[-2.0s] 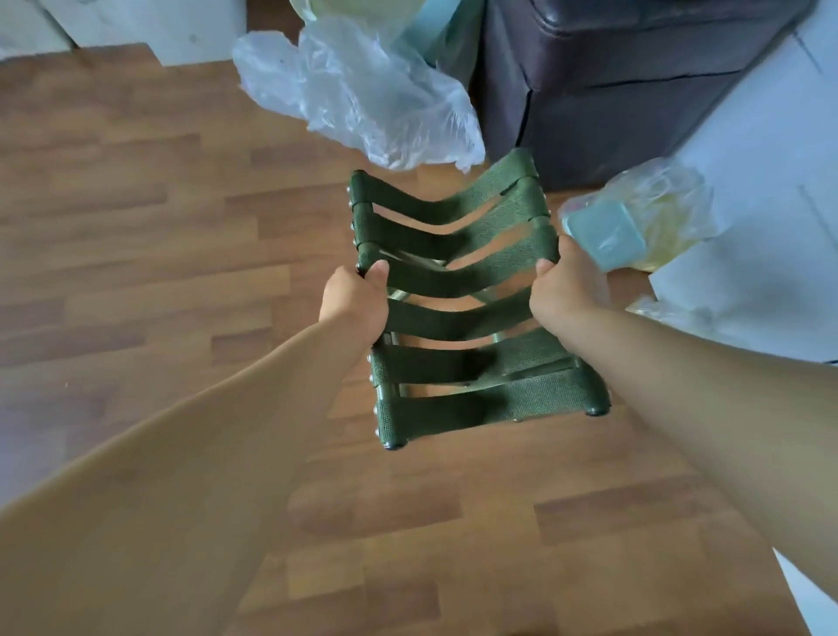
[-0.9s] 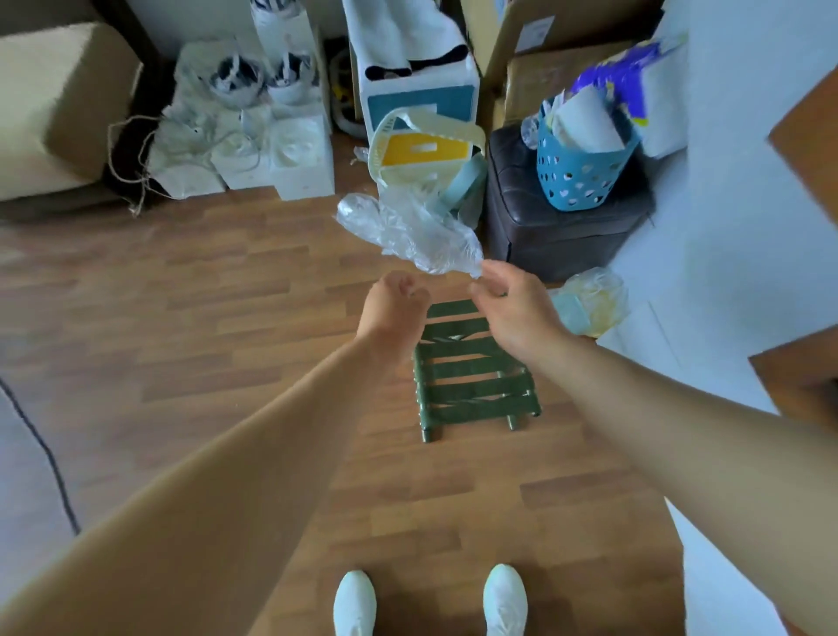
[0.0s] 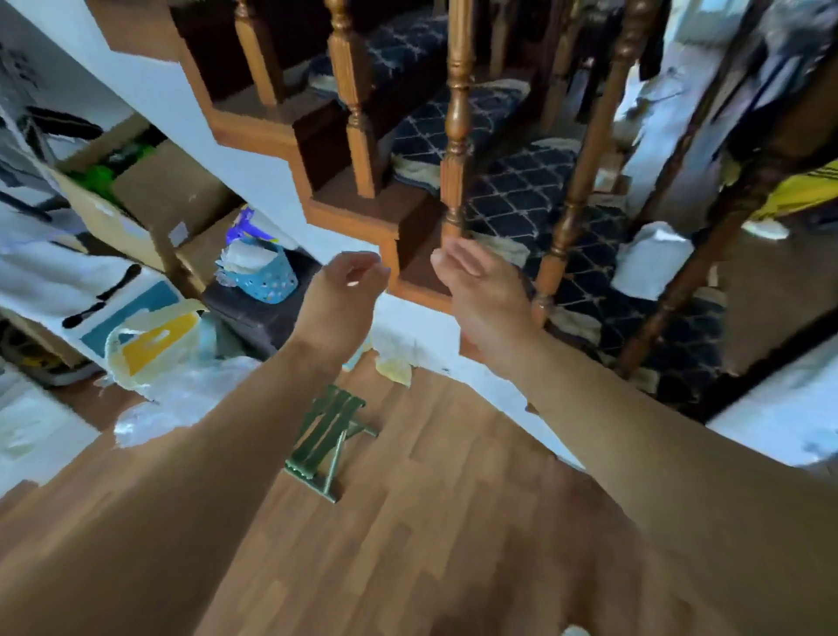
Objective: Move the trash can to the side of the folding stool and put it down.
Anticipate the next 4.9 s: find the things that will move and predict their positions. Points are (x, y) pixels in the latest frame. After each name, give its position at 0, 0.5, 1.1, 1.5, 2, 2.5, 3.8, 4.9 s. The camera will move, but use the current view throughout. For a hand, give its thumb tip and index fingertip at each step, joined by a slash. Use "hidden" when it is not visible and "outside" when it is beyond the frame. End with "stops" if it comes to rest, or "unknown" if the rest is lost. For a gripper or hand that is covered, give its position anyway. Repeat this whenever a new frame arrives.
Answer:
left hand: (381, 262)/(386, 260) outside unknown
right hand: (436, 249)/(443, 233) outside unknown

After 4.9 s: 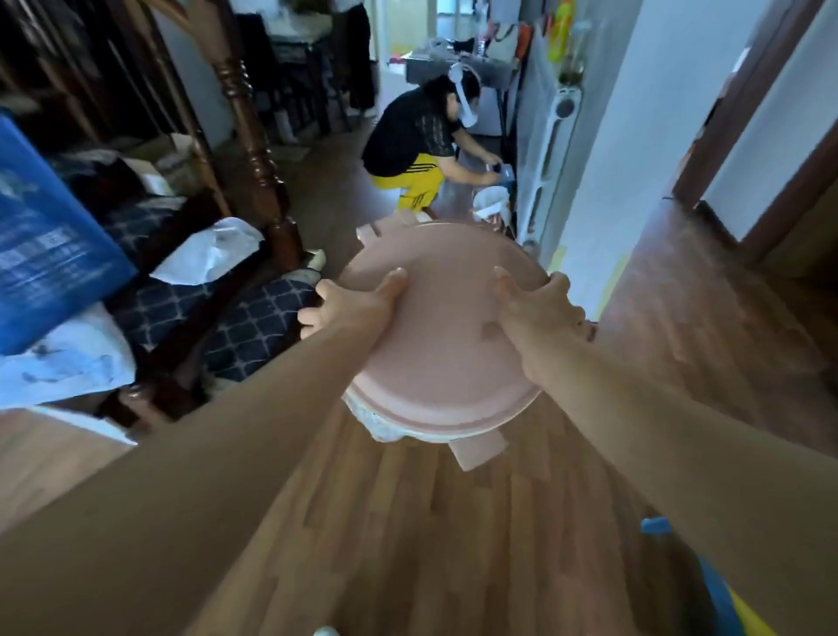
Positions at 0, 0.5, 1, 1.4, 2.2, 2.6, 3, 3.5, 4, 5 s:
white trash can with pink lid: (439, 330) (69, 444) outside outside outside outside outside outside outside outside
left hand: (402, 266)/(328, 283) outside outside unknown
right hand: (501, 260)/(552, 275) outside/(74, 318) outside outside outside outside outside outside outside outside

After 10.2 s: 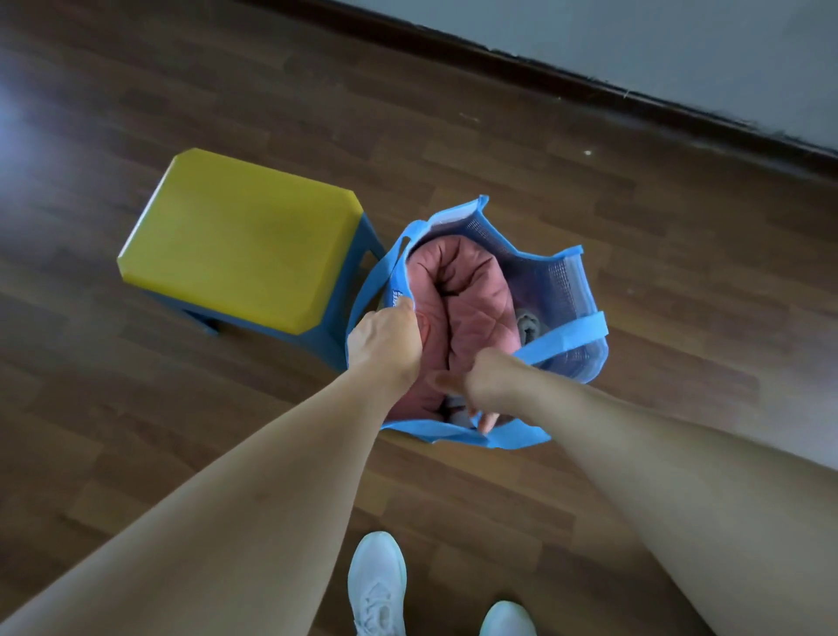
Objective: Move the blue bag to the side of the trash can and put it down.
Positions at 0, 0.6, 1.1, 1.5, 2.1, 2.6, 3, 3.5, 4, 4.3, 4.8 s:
blue bag with clothes: (482, 325) (479, 323) (455, 328) (415, 384) hidden hidden hidden hidden hidden hidden hidden
left hand: (398, 326)/(399, 306) (397, 330)/(406, 314) (390, 317)/(403, 304) (315, 322)/(336, 312) unknown
right hand: (437, 380)/(463, 396) (556, 359)/(571, 352) (501, 337)/(492, 330) (450, 291)/(450, 302) unknown

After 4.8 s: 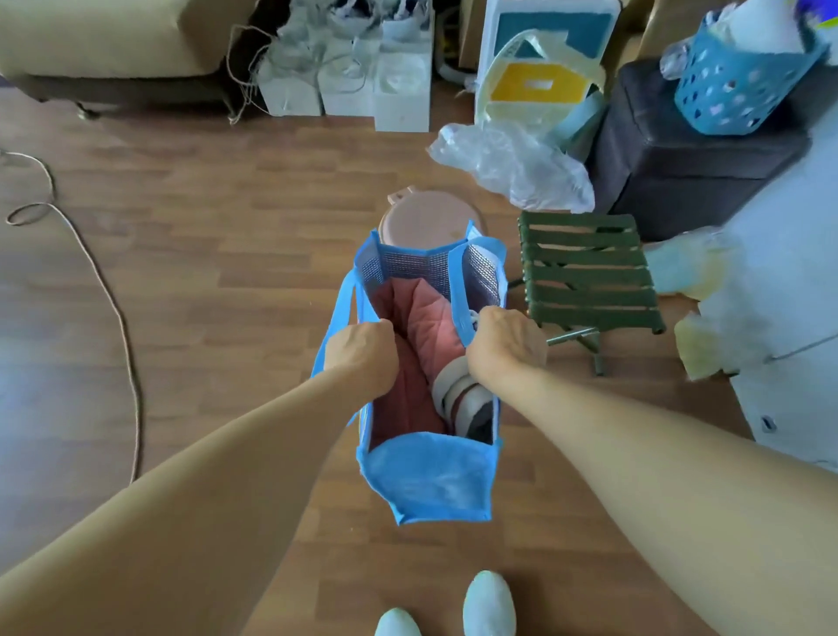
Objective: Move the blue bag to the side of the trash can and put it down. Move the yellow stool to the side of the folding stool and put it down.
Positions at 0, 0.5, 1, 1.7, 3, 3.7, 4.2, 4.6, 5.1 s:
blue bag with clothes: (426, 371) (433, 383) (420, 380) (433, 384) (416, 363) (434, 394) (434, 394) hidden hidden
left hand: (379, 340)/(381, 337) (385, 388)/(384, 376) (371, 389)/(379, 381) (381, 327)/(392, 319) (414, 314)/(417, 304) outside unknown
right hand: (486, 333)/(488, 321) (480, 370)/(473, 365) (479, 376)/(481, 370) (416, 373)/(417, 373) (455, 317)/(447, 309) outside unknown

